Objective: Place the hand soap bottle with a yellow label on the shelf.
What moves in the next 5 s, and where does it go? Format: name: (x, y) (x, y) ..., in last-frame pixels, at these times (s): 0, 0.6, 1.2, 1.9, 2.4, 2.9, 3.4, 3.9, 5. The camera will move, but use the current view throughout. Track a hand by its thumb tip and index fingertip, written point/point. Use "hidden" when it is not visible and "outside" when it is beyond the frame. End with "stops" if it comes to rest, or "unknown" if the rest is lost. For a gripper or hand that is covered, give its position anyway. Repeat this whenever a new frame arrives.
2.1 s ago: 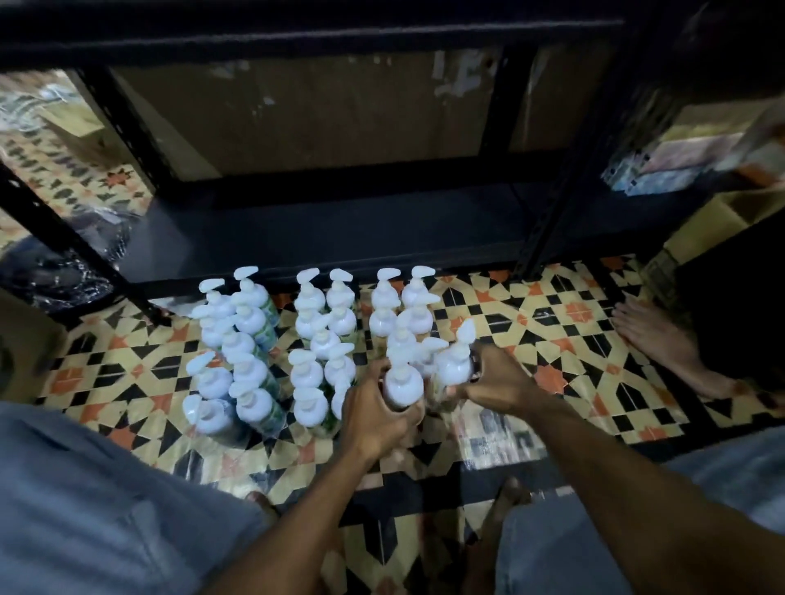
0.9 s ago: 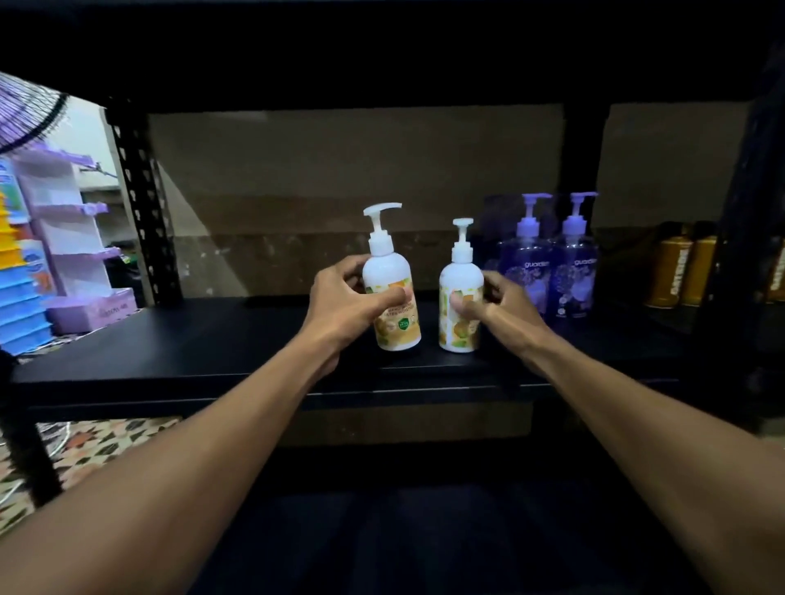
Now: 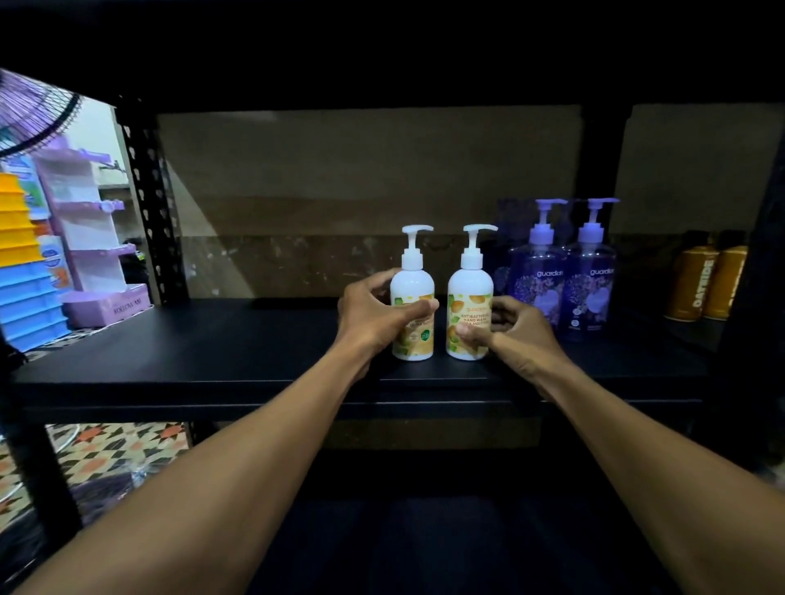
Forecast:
white pump soap bottle with yellow label: (412, 310) (418, 312) (419, 312) (420, 312) (406, 308) (404, 308) (403, 308) (401, 307) (418, 277)
white pump soap bottle with yellow label: (470, 310) (471, 312) (471, 311) (468, 311) (449, 284) (449, 275) stops
left hand: (435, 303)/(407, 268) (426, 329)/(400, 292) (430, 329)/(407, 299) (433, 327)/(404, 293) (410, 332)/(399, 305) (411, 332)/(398, 305) (411, 331)/(397, 305) (407, 330)/(394, 302) (432, 292)/(405, 284)
right hand: (457, 329)/(475, 302) (460, 330)/(483, 299) (459, 330)/(487, 298) (449, 333)/(482, 301) (430, 300)/(456, 292) (439, 291)/(456, 292) (441, 293)/(454, 291) (437, 322)/(456, 306) (442, 336)/(443, 324)

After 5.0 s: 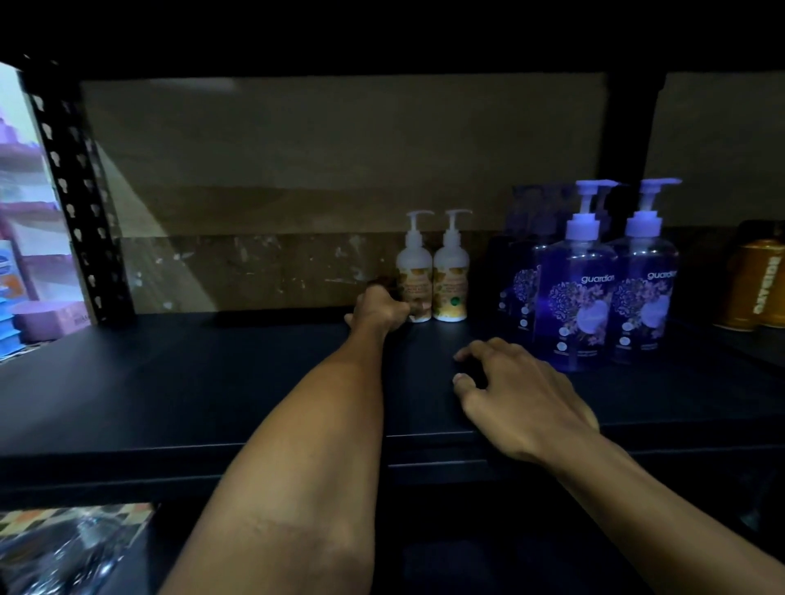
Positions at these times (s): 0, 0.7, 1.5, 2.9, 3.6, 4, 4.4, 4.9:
white pump soap bottle with yellow label: hidden hidden hidden outside outside (411, 471) (380, 341) (372, 338)
white pump soap bottle with yellow label: hidden hidden hidden outside outside (578, 473) (506, 351) (491, 344)
left hand: (433, 300)/(399, 290) (430, 302)/(398, 300) (435, 357)/(413, 312) outside outside (451, 462)/(393, 392) (412, 316)/(363, 282) (399, 316)/(355, 285)
right hand: (456, 365)/(454, 345) (454, 365)/(452, 343) (489, 410)/(482, 382) outside outside (561, 471)/(575, 413) (510, 325)/(497, 308) (488, 367)/(485, 329)

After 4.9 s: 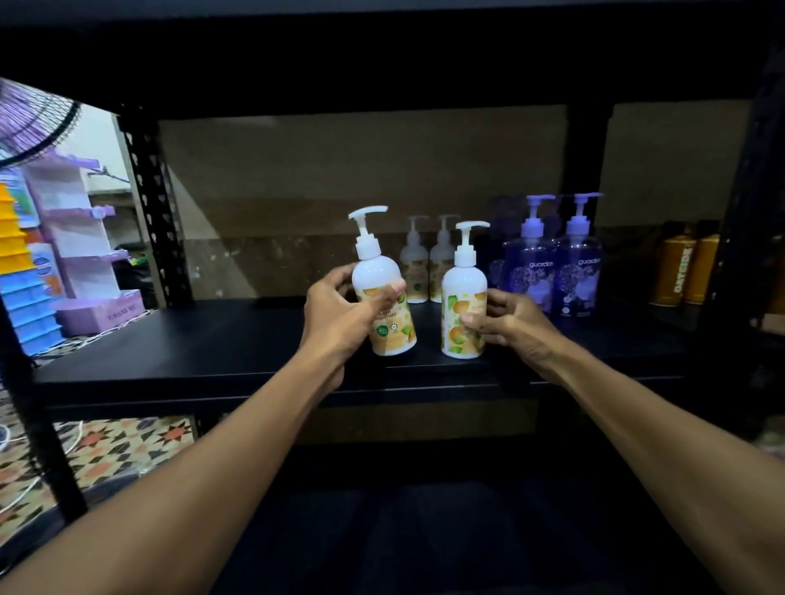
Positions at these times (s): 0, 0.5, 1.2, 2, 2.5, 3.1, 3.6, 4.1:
white pump soap bottle with yellow label: (384, 302) (389, 304) (412, 307) stops
white pump soap bottle with yellow label: (464, 308) (463, 306) (463, 306) (463, 306) (462, 306) (451, 293) (450, 276) (451, 277)
left hand: (401, 286)/(372, 269) (411, 288)/(379, 272) (439, 311)/(397, 278) (424, 329)/(401, 296) (427, 327)/(401, 292) (425, 331)/(407, 301) stops
right hand: (460, 321)/(461, 300) (453, 335)/(468, 306) (451, 332)/(465, 305) (454, 329)/(468, 303) (453, 329)/(468, 302) (439, 314)/(461, 297) (440, 291)/(463, 287) (442, 292)/(465, 285)

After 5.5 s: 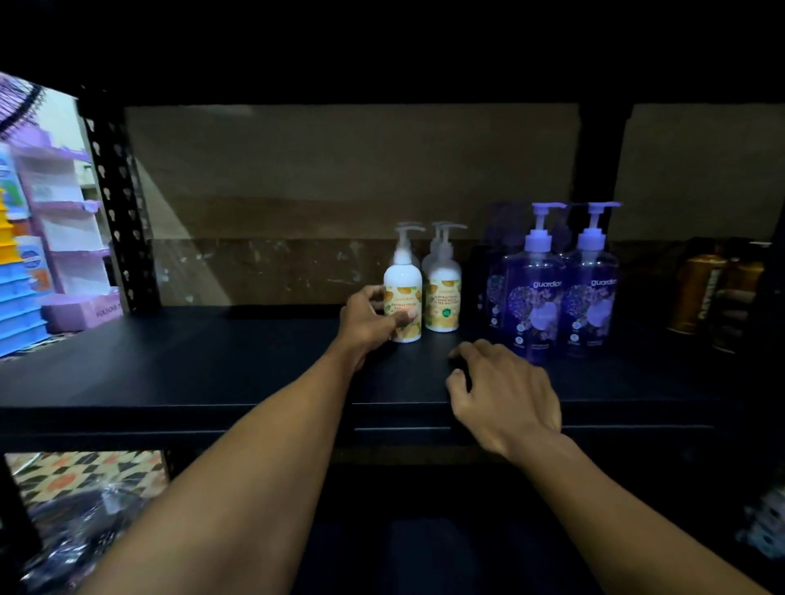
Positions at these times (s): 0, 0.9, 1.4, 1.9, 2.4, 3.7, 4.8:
white pump soap bottle with yellow label: (402, 299) (407, 294) (409, 293) (409, 292) (409, 292) (410, 285) (410, 285)
left hand: (413, 317)/(389, 295) (421, 309)/(404, 298) (418, 309)/(395, 297) (417, 320)/(396, 301) (417, 320)/(396, 302) outside outside
right hand: (454, 362)/(453, 351) (454, 361)/(453, 348) (455, 363)/(454, 349) (455, 363)/(453, 350) (456, 362)/(452, 349) outside outside

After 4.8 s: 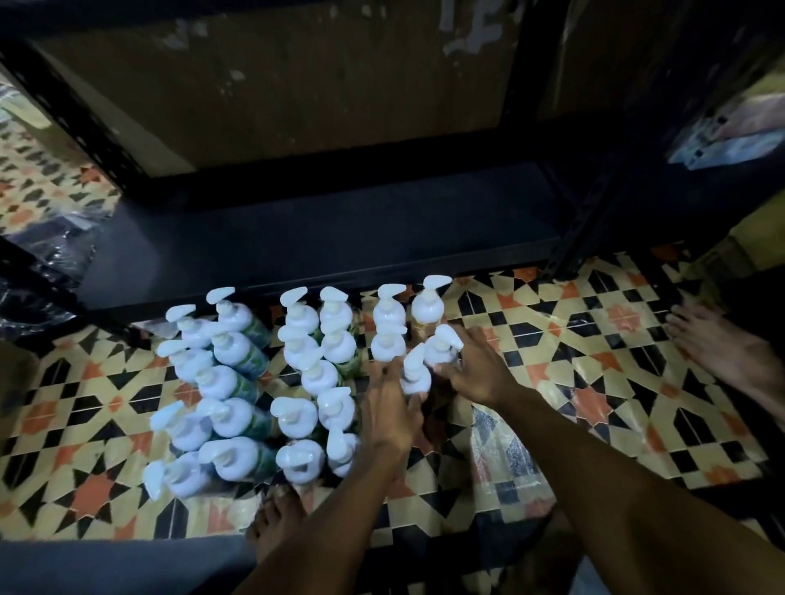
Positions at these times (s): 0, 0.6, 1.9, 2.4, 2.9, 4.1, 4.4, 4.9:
white pump soap bottle with yellow label: (416, 379) (419, 398) outside outside outside outside outside outside
white pump soap bottle with yellow label: (440, 351) (447, 369) outside outside outside outside outside outside
left hand: (416, 395)/(403, 353) (434, 419)/(406, 367) outside outside outside outside outside outside
right hand: (434, 369)/(441, 328) (444, 398)/(441, 352) outside outside outside outside outside outside

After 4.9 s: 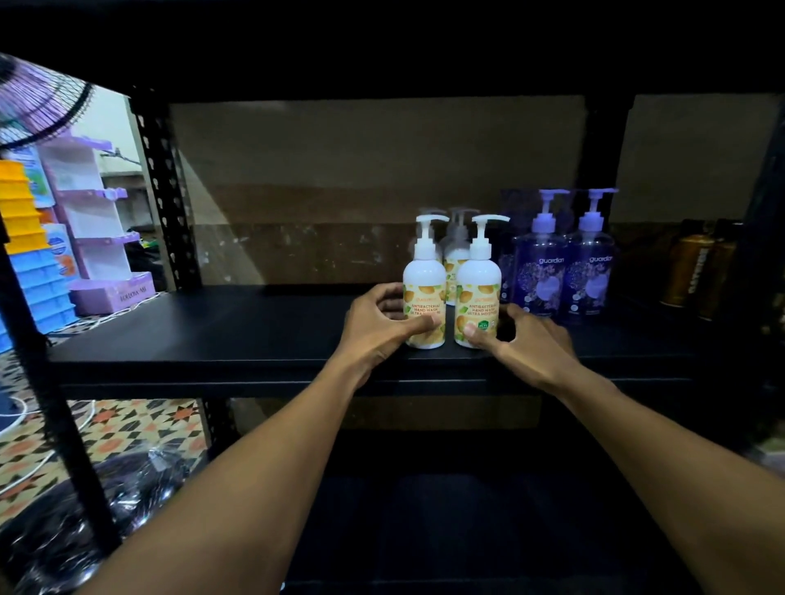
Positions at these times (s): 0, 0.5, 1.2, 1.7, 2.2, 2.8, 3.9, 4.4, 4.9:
white pump soap bottle with yellow label: (424, 301) (424, 301) (423, 300) (424, 300) (425, 299) (424, 299) (434, 281) stops
white pump soap bottle with yellow label: (477, 301) (477, 301) (466, 281) stops
left hand: (435, 322)/(409, 290) (444, 323)/(416, 291) (436, 330)/(419, 303) (440, 326)/(422, 299) (439, 327)/(422, 301) (439, 323)/(418, 292) (451, 291)/(428, 280) (450, 289)/(423, 277) (446, 302)/(422, 283)
right hand: (465, 322)/(491, 308) (464, 319)/(493, 296) (456, 295)/(475, 291) (458, 291)/(481, 288) (459, 290)/(481, 288) (468, 329)/(484, 314) (489, 339)/(482, 337) stops

